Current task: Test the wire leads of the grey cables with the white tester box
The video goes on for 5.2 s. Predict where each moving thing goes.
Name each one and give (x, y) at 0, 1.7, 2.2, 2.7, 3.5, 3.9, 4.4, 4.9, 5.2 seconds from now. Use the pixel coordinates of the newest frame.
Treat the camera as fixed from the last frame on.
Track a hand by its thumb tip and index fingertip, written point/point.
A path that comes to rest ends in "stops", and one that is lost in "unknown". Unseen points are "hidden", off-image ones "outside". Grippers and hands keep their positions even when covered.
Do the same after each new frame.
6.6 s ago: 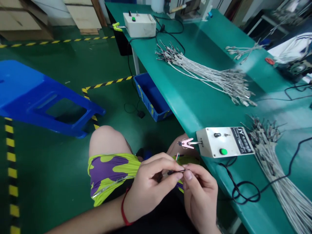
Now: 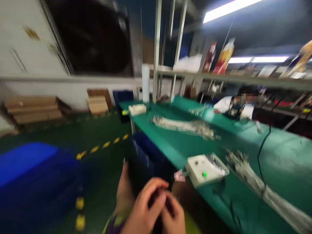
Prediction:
grey cable with coloured wire leads: (161, 191) outside (154, 207) (175, 217) outside outside (179, 219) (158, 187) (158, 185)

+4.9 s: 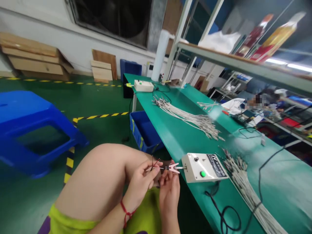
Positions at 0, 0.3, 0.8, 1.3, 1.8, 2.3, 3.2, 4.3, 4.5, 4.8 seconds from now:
grey cable with coloured wire leads: (151, 169) (151, 167) (152, 167) (155, 170) (155, 169) (155, 169) (156, 167) (161, 182) (163, 187) (161, 189)
left hand: (160, 167)/(160, 166) (160, 164)/(158, 167) (160, 165)/(155, 170) (162, 167)/(160, 171) (163, 167)/(160, 171) (162, 168)/(161, 170) (162, 165)/(163, 169) (169, 184)/(166, 187) (172, 190)/(169, 192) (169, 192)/(169, 197)
right hand: (176, 172)/(172, 163) (178, 172)/(175, 163) (180, 171)/(177, 166) (179, 170)/(175, 165) (178, 170)/(175, 165) (174, 177)/(170, 174) (188, 174)/(205, 172) (173, 186)/(173, 187) (175, 185)/(174, 190) (172, 184)/(173, 186)

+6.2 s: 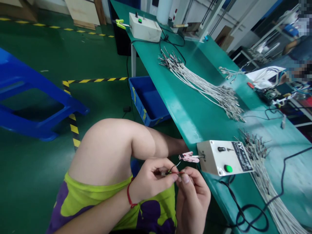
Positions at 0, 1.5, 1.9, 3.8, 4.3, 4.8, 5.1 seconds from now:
grey cable with coloured wire leads: (168, 172) (159, 160) (162, 157) (167, 160) (163, 161) (163, 174) (165, 176)
left hand: (176, 176)/(176, 178) (172, 157)/(173, 157) (172, 155)/(173, 155) (174, 158)/(179, 158) (172, 159)/(175, 159) (173, 172)/(176, 175) (175, 175)/(178, 178)
right hand: (183, 175)/(184, 172) (196, 160)/(187, 151) (195, 161)/(189, 153) (213, 173)/(228, 169) (212, 180)/(230, 177) (179, 173)/(179, 170) (182, 173)/(181, 175)

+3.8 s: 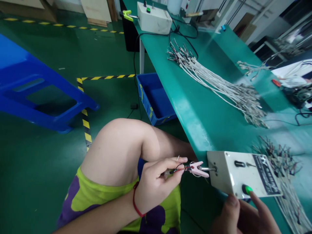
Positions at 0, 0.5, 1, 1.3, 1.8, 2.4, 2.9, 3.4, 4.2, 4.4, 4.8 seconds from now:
grey cable with coloured wire leads: (172, 171) (166, 172) (166, 189) (169, 192) (166, 190) (161, 177) (163, 167) (168, 169) (168, 169) (167, 169) (162, 171)
left hand: (180, 169)/(186, 171) (178, 170)/(181, 173) (178, 188)/(181, 194) (180, 192)/(183, 198) (183, 197)/(186, 201) (175, 176)/(177, 179) (176, 164)/(177, 166) (178, 167)/(180, 170) (179, 167)/(182, 171) (178, 166)/(181, 170) (173, 168)/(174, 171)
right hand: (227, 193)/(246, 188) (226, 203)/(250, 201) (185, 190)/(185, 185) (189, 190)/(187, 191) (195, 197)/(195, 188) (198, 187)/(191, 185) (207, 172)/(197, 160) (205, 171)/(197, 162) (208, 194)/(227, 192) (221, 192)/(251, 192) (211, 199)/(220, 193)

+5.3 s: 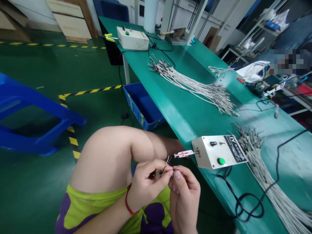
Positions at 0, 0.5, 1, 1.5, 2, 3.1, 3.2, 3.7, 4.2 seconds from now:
grey cable with coloured wire leads: (159, 172) (163, 177) (158, 172) (156, 159) (157, 155) (159, 157) stops
left hand: (170, 171)/(169, 175) (172, 176)/(177, 182) (170, 171)/(174, 173) (166, 157)/(169, 157) (166, 154)/(168, 154) (168, 156)/(170, 156) stops
right hand: (175, 171)/(175, 168) (176, 168)/(175, 171) (176, 173)/(180, 170) (187, 156)/(173, 159) (192, 157)/(183, 150) (190, 158)/(185, 150) (190, 157)/(185, 150) (192, 157)/(183, 148) (204, 167)/(225, 162)

